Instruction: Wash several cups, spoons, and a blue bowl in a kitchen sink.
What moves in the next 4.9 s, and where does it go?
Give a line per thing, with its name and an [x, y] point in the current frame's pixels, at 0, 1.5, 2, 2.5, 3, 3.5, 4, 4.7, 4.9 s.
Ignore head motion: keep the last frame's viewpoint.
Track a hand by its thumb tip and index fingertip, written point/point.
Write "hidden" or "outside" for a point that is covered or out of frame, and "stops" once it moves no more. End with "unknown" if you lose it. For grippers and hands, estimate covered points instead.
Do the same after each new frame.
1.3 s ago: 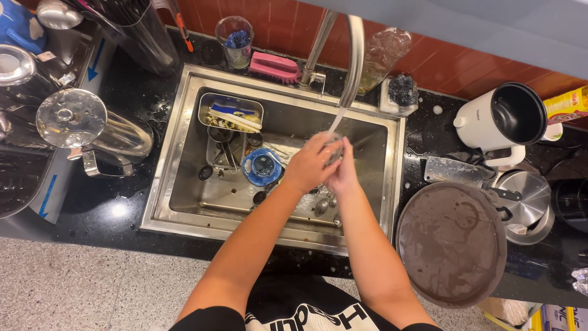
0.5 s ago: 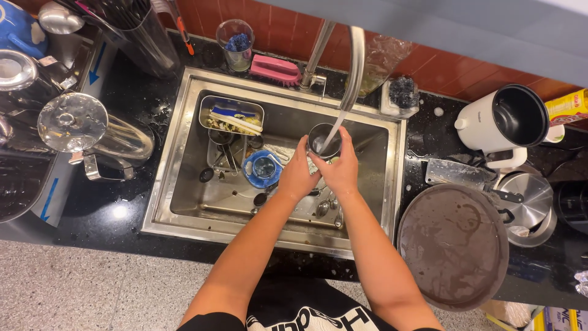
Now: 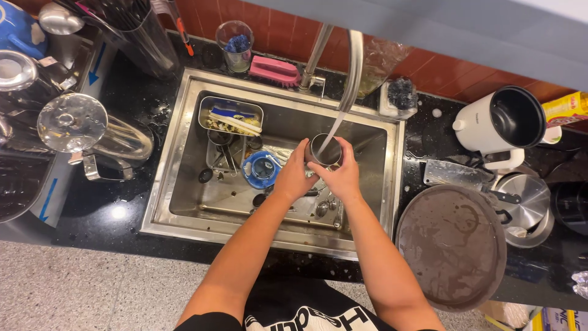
small steel cup: [325, 150] [226, 166] outside outside hidden hidden hidden hidden hidden
small mesh strainer: hidden hidden hidden hidden hidden hidden [246, 165] [324, 144] [317, 143]
left hand: [320, 177]/[305, 139] [241, 178]/[213, 145] outside outside unknown
right hand: [313, 164]/[334, 138] [310, 200]/[306, 194] [265, 200]/[262, 196] [242, 192]/[242, 188] [199, 197]/[201, 192] [244, 173]/[245, 175] [278, 186]/[278, 186] [326, 150]/[328, 135] [316, 135]/[319, 127]

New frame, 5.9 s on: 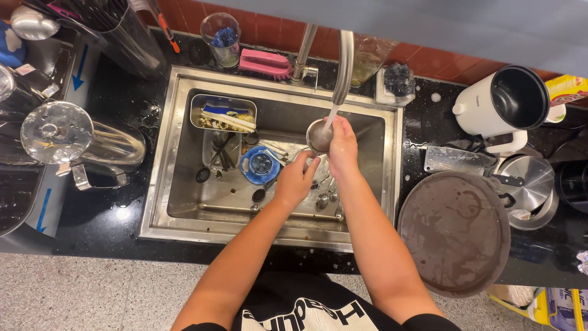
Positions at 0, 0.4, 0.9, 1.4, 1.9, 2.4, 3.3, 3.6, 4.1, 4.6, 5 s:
small mesh strainer: [320, 136] [321, 129] [309, 143] [315, 138] [317, 132] [316, 125] [306, 125] [316, 134] [323, 146] [277, 143] outside
left hand: [317, 161]/[313, 157] [313, 157]/[310, 151] [306, 157]/[301, 149] [314, 131]/[308, 139] [305, 114]/[316, 121] [307, 111]/[315, 108] [291, 108]/[314, 113] [298, 114]/[324, 123] [314, 108]/[316, 106] [273, 147]/[272, 125] [202, 151]/[203, 144]
right hand: [333, 120]/[327, 118] [314, 126]/[325, 117] [318, 130]/[314, 127] [331, 127]/[318, 128] [325, 127]/[316, 118] [320, 130]/[314, 118] [320, 145]/[311, 139] [342, 146]/[335, 142] [319, 156]/[327, 140] [273, 158]/[277, 123] outside

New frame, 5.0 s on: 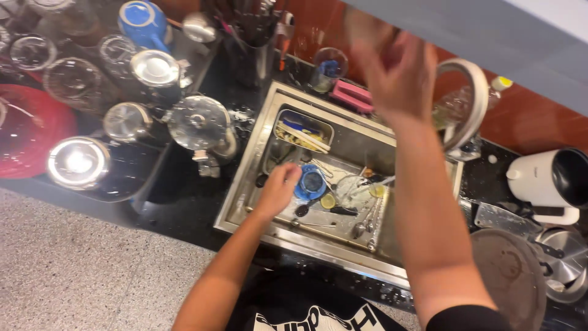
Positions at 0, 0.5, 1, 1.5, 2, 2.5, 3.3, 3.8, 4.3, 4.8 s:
bunch of metal spoons: [278, 156] [278, 156] [278, 156] [292, 154] [304, 175] [319, 184] [354, 191] [373, 200] [382, 202] [385, 201]
dark scouring pad: [469, 147] [469, 147] [469, 147] [469, 147] [469, 147] [469, 147] [469, 147] [467, 141] [477, 134] [490, 132]
left hand: [297, 171]/[293, 163] [275, 178]/[276, 177] [267, 180]/[268, 182] [271, 191]/[270, 190] [294, 194]/[288, 193] [322, 193]/[326, 199] [345, 205]/[343, 215] [357, 210]/[361, 216] [365, 212]/[369, 218] [367, 212]/[368, 215]
right hand: [357, 50]/[388, 33] [333, 1]/[333, 8] [292, 168]/[299, 159] [297, 165]/[300, 163] [324, 190]/[322, 191] [332, 218]/[328, 218] [404, 134]/[399, 137] [468, 143]/[476, 136] [473, 139]/[485, 131] [477, 134]/[485, 133]

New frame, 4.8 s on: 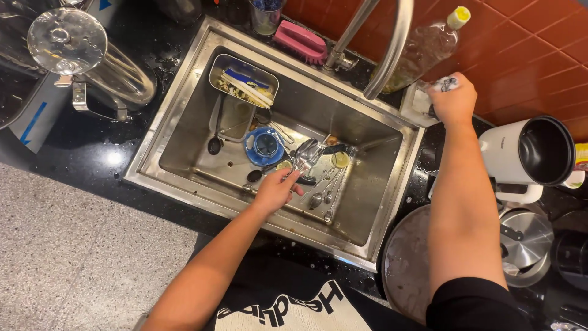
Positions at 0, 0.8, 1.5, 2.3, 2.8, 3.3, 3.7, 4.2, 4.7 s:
bunch of metal spoons: [305, 158] [322, 136] [330, 139] [329, 153] [327, 149] [334, 153] [333, 151] [333, 173] [314, 158]
dark scouring pad: [447, 85] [332, 149] [346, 148] [342, 150] [339, 150] [354, 161] [341, 165] [342, 142] [330, 148]
left hand: [298, 173]/[302, 177] [313, 157]/[317, 165] [315, 155]/[321, 165] [317, 161]/[309, 180] [314, 156]/[312, 167] [321, 167]/[315, 171] [317, 165]/[305, 183] [319, 176]/[305, 193] [301, 164]/[292, 173]
right hand: [433, 87]/[441, 87] [333, 146]/[332, 139] [372, 144]/[347, 136] [340, 149]/[340, 140] [336, 147]/[336, 141] [364, 152]/[352, 144] [354, 150]/[339, 140] [354, 134]/[340, 133] [326, 158]/[332, 142]

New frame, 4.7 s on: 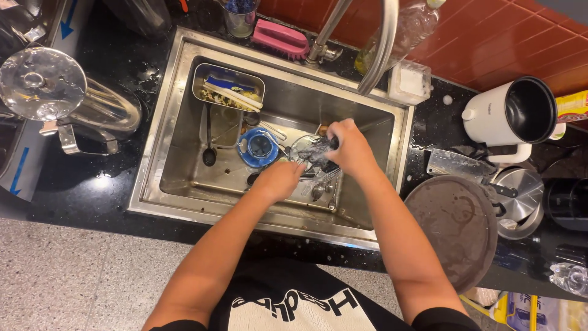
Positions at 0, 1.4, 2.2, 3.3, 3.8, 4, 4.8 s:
bunch of metal spoons: [314, 156] [300, 144] [264, 137] [330, 112] [345, 118] [344, 119] [342, 123]
dark scouring pad: [331, 144] [308, 171] [327, 184] [425, 81] stops
left hand: [302, 164]/[295, 174] [317, 145]/[315, 145] [270, 116]/[265, 121] [344, 103]/[339, 112] [363, 107]/[360, 118] [355, 94]/[358, 112] [346, 113]/[348, 101]
right hand: [326, 153]/[330, 137] [296, 160]/[296, 152] [325, 183]/[331, 173] [354, 97]/[331, 91] [332, 136]/[325, 140] [329, 130]/[326, 128] [343, 129]/[333, 132]

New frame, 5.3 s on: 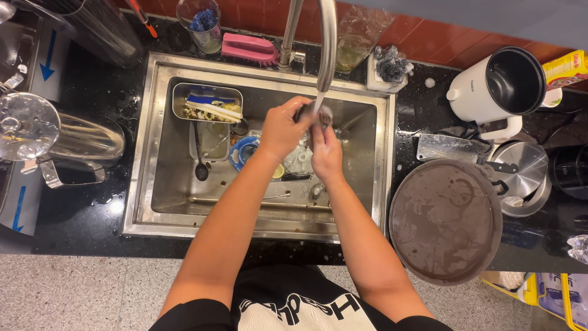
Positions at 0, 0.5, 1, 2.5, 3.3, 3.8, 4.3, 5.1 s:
bunch of metal spoons: [316, 118] [326, 120] [313, 135] [310, 108] [306, 107] [314, 105] [304, 137] [269, 138]
left hand: [315, 115]/[314, 104] [313, 106]/[311, 104] [320, 109]/[325, 102] [324, 99]/[323, 99] [319, 89]/[328, 108] [326, 96]/[328, 103] [308, 151]/[299, 136] [264, 153]/[261, 146]
right hand: [318, 129]/[313, 123] [328, 128]/[321, 130] [319, 129]/[306, 136] [306, 130]/[307, 142] [313, 139]/[309, 141] [307, 139]/[302, 131] [303, 150]/[299, 147] [264, 156]/[261, 148]

